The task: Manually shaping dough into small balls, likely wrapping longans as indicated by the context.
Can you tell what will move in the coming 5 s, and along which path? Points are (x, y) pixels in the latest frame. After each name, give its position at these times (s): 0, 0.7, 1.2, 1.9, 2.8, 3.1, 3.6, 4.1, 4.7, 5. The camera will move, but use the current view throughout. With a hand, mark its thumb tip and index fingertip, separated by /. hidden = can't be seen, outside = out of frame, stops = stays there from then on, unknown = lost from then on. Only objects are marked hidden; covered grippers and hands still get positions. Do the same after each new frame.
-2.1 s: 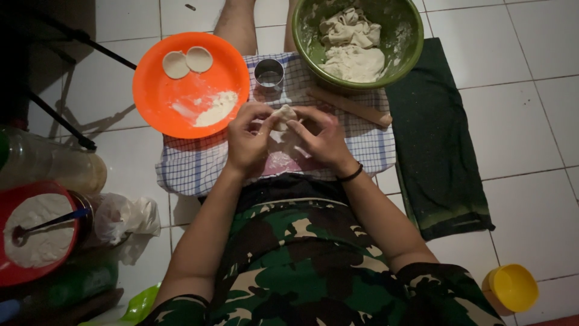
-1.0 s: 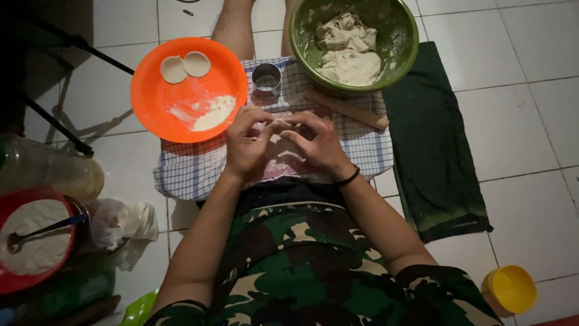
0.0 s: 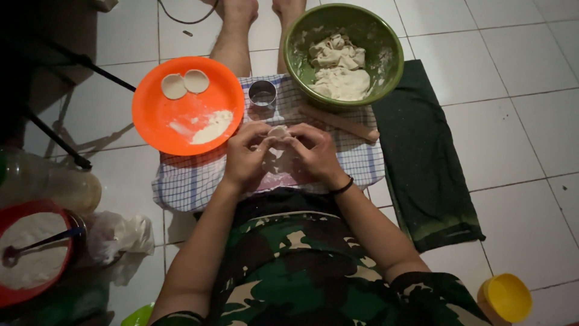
right hand: (284, 139)/(285, 136) (281, 146)/(283, 138) (281, 135)/(287, 119) (281, 146)/(282, 124) (290, 131)/(287, 126) (284, 136)/(281, 131) (283, 139)/(284, 124) (283, 138)/(285, 127) (283, 140)/(282, 135) (284, 138)/(282, 136)

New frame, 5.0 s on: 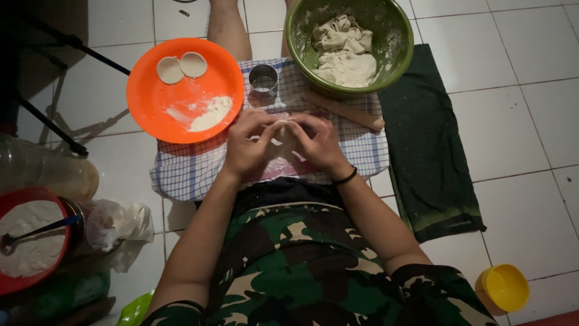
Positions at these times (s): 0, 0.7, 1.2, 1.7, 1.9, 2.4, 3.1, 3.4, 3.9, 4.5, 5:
left hand: (282, 126)/(281, 122) (272, 121)/(277, 119) (274, 121)/(272, 114) (281, 129)/(280, 123) (282, 133)/(277, 115) (277, 123)/(275, 116) (270, 116)/(269, 110) (275, 125)/(278, 115) (279, 128)/(277, 117) (280, 128)/(281, 125) (281, 128)/(281, 122)
right hand: (286, 125)/(284, 122) (282, 129)/(283, 121) (290, 118)/(285, 103) (288, 120)/(291, 107) (284, 127)/(285, 117) (286, 127)/(288, 121) (283, 132)/(285, 118) (292, 126)/(294, 115) (284, 124)/(286, 113) (284, 129)/(288, 120) (285, 124)/(286, 119)

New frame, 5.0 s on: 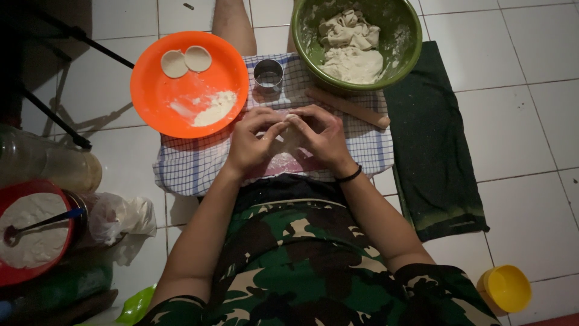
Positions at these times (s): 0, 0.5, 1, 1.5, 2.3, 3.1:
left hand: (285, 124)/(285, 118) (282, 120)/(281, 113) (283, 121)/(281, 112) (279, 121)/(279, 114) (270, 108)/(275, 107) (281, 117)/(276, 109)
right hand: (289, 121)/(290, 115) (290, 121)/(290, 108) (287, 123)/(286, 110) (294, 120)/(294, 108) (293, 118)/(294, 108) (288, 124)/(293, 100)

